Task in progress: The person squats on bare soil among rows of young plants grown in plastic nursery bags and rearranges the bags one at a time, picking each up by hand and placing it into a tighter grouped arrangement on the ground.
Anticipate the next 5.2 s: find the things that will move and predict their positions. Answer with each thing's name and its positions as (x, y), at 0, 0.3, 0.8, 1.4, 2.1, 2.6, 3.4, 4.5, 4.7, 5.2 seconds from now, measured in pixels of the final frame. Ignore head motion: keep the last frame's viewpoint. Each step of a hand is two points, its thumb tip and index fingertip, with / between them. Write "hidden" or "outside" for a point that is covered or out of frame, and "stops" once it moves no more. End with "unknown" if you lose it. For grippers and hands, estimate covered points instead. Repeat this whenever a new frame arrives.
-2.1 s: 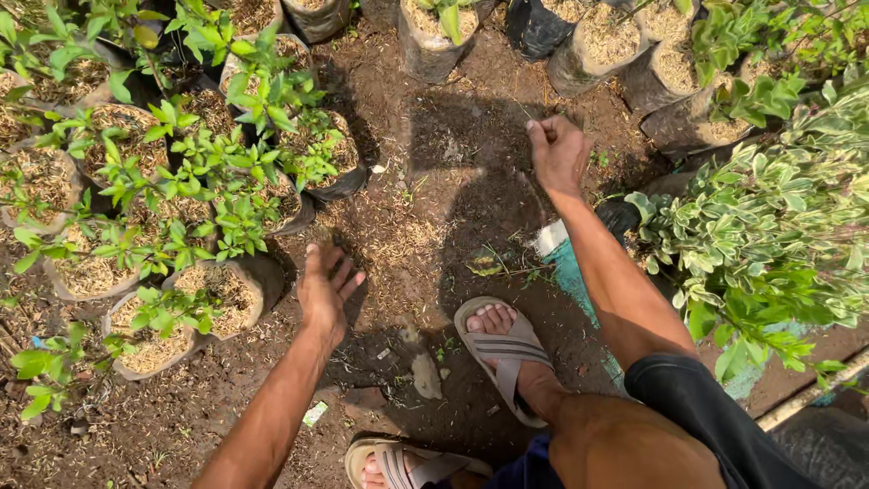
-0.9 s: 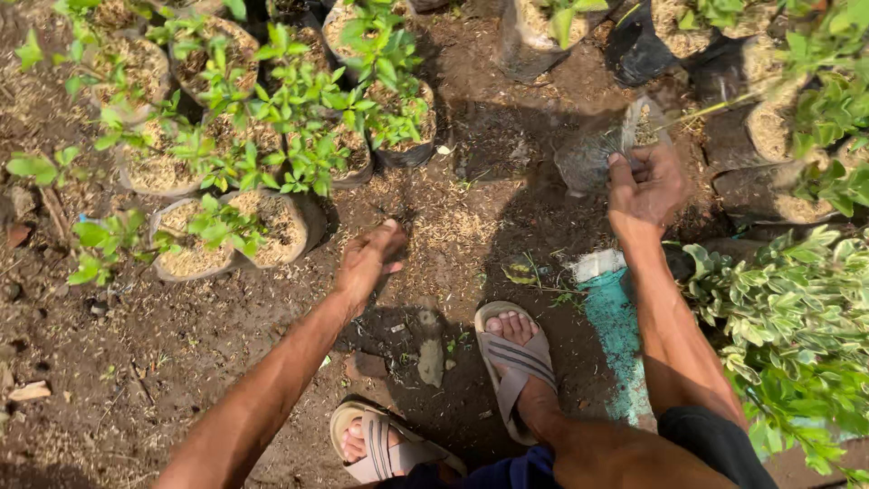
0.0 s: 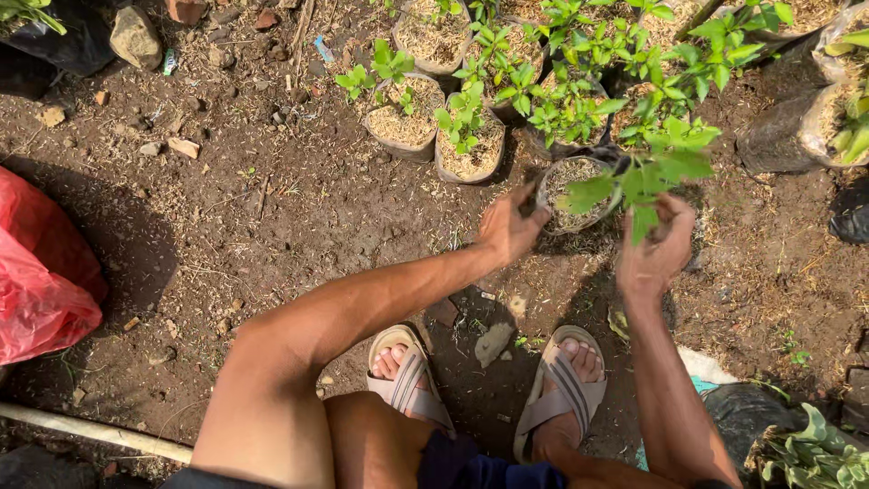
lobed-leaf plant in grey nursery bag: (577, 194) (548, 181) (524, 173) (524, 176) (723, 182) (754, 87) (782, 105) (810, 96) (758, 57) (752, 83)
left hand: (539, 218)/(531, 187) (526, 199)/(500, 165) (504, 184)/(495, 196) (503, 186)/(491, 193) (578, 226)/(562, 202) (642, 217)/(638, 184) (731, 130)/(740, 114) (830, 27)/outside (817, 155)/(864, 105) (607, 200)/(639, 175)
right hand: (630, 205)/(652, 195) (565, 191)/(578, 184) (533, 182)/(543, 177) (542, 186)/(550, 173) (750, 221)/(741, 200) (761, 106)/(766, 107) (789, 131)/(761, 129) (790, 126)/(769, 121) (754, 81)/(739, 85) (731, 142)/(732, 132)

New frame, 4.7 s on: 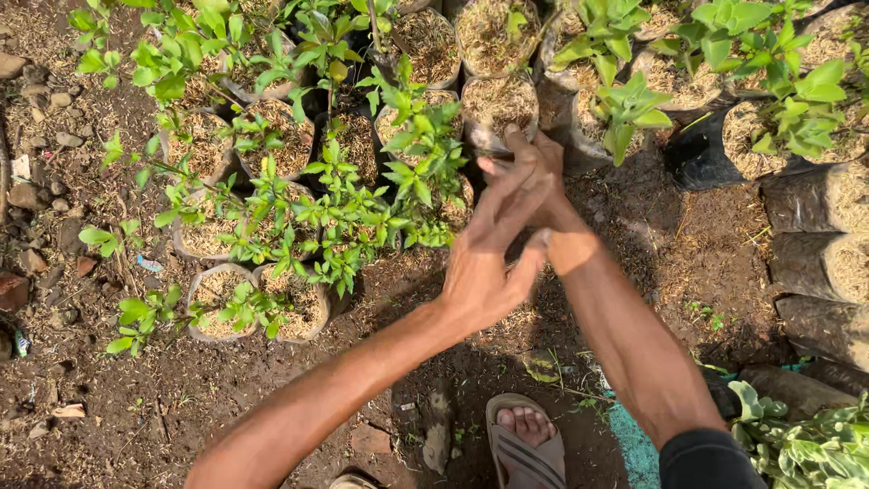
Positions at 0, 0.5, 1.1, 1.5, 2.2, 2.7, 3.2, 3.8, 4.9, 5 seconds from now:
lobed-leaf plant in grey nursery bag: (498, 111) (492, 154) stops
left hand: (541, 236)/(544, 184) (428, 313)/(443, 277) (417, 313)/(432, 275) (428, 303)/(442, 265) (433, 301)/(446, 267) (403, 278)/(408, 253) (404, 315)/(419, 279) (303, 356)/(304, 348) (384, 233)/(375, 207) (394, 219)/(395, 208)
right hand: (513, 127)/(506, 131) (515, 199)/(519, 181) (686, 204)/(717, 182) (621, 142)/(613, 134) (650, 143)/(634, 138) (430, 280)/(467, 215) (451, 278)/(470, 243) (366, 298)/(349, 286) (424, 255)/(442, 235) (425, 255)/(446, 236)

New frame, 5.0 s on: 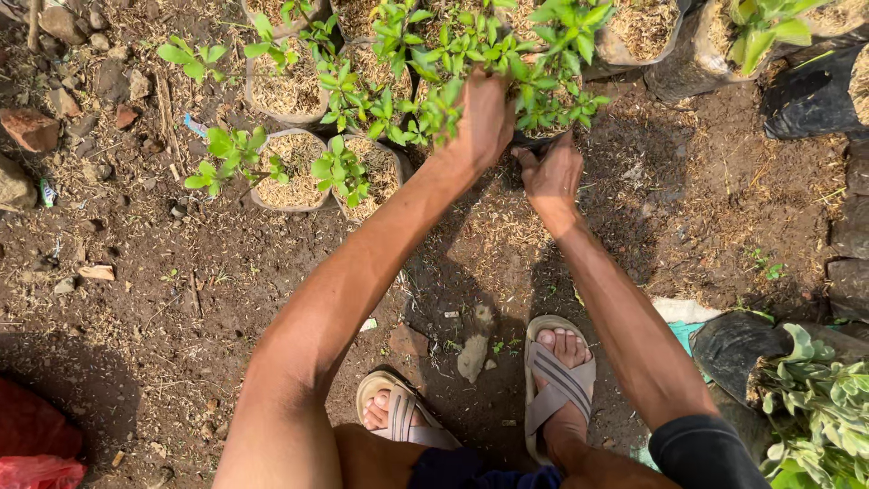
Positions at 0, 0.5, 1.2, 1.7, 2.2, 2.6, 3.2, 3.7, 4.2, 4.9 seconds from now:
left hand: (504, 95)/(506, 85) (480, 115)/(482, 107) (502, 127)/(496, 123) (507, 220)/(498, 214) (447, 316)/(452, 315) (473, 315)/(447, 308) (643, 357)/(641, 304) (653, 303)/(656, 285) (776, 306)/(776, 284) (774, 295)/(768, 275)
right hand: (519, 148)/(548, 129) (519, 145)/(550, 127) (502, 151)/(562, 116) (510, 120)/(616, 46) (612, 308)/(626, 291) (686, 310)/(694, 300) outside outside outside outside

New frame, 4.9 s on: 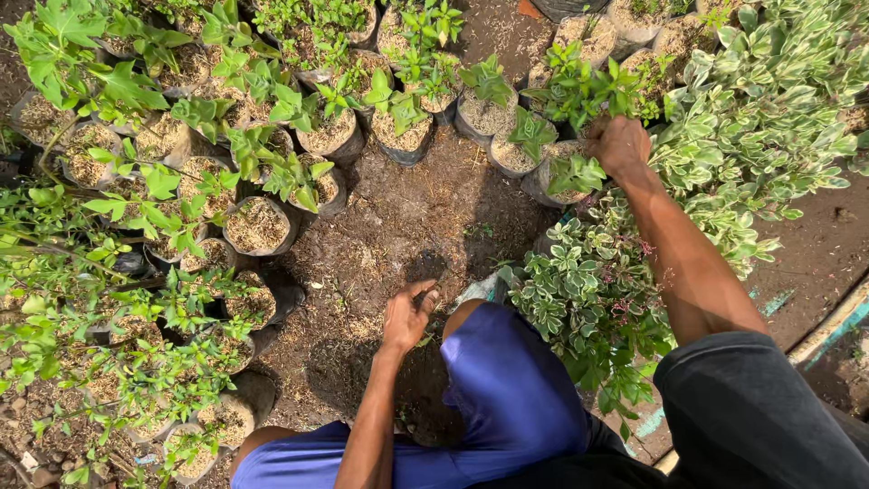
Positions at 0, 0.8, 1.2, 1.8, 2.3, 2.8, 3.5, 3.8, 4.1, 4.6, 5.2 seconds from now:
small-leaved plant in grey nursery bag: (591, 125) (582, 113) (597, 132) (467, 155) (350, 306) (353, 304) (327, 335) (280, 375) (276, 378) (274, 374) (271, 369)
left hand: (433, 296)/(432, 282) (436, 302)/(436, 288) (424, 313)/(423, 297) (401, 271)/(378, 239) (371, 331)/(336, 319) (359, 339)/(352, 339) (307, 373)/(293, 365) (258, 416)/(239, 421) (275, 404)/(257, 409) (256, 434)/(258, 429) (233, 430)/(233, 433)
right hand: (584, 143)/(579, 134) (582, 137)/(577, 128) (590, 116)/(605, 110) (477, 162)/(475, 146) (352, 318)/(345, 311) (394, 317)/(393, 307) (328, 329)/(320, 330) (296, 363)/(296, 360) (281, 382)/(280, 372) (276, 374)/(276, 368) (273, 369)/(275, 365)

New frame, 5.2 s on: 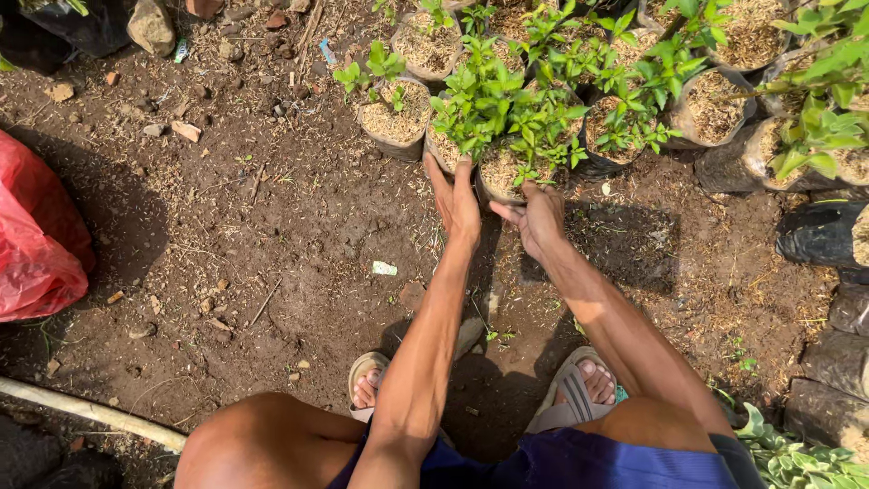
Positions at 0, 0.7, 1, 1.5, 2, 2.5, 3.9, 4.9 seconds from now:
left hand: (462, 160)/(426, 154) (386, 107)/(362, 85) (384, 103)/(353, 82) (485, 225)/(469, 203) (402, 178)/(377, 167) (374, 114)/(350, 109) (620, 328)/(637, 300) (609, 332)/(633, 312)
right hand: (525, 178)/(517, 176) (526, 183)/(519, 181) (523, 178)/(512, 176) (526, 264)/(534, 237) (536, 261)/(540, 237) (532, 252)/(534, 229) (723, 311)/(729, 302) outside

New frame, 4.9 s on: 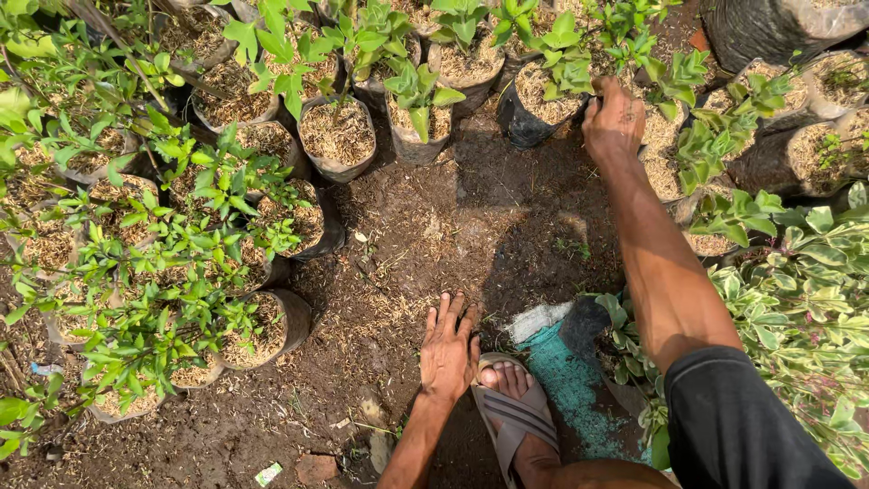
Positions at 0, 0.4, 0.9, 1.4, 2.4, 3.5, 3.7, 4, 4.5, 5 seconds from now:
small-leaved plant in black nursery bag: (611, 75) (621, 67) (615, 49) (503, 203) (365, 288) (324, 303) (327, 289) (313, 289) stops
left hand: (473, 338)/(474, 305) (495, 314)/(496, 290) (490, 305)/(491, 281) (408, 292)/(410, 276) (322, 333)/(294, 315) (335, 328)/(289, 331) (354, 321)/(299, 314) (348, 341)/(295, 310) (334, 347)/(303, 311) (410, 330)/(350, 308)
right hand: (594, 101)/(595, 76) (598, 87)/(597, 71) (640, 45)/(653, 34) (488, 227)/(490, 214) (366, 298)/(376, 271) (336, 302)/(321, 280) (345, 316)/(330, 277) (465, 330)/(473, 281) (622, 360)/(632, 343) outside/(844, 155)

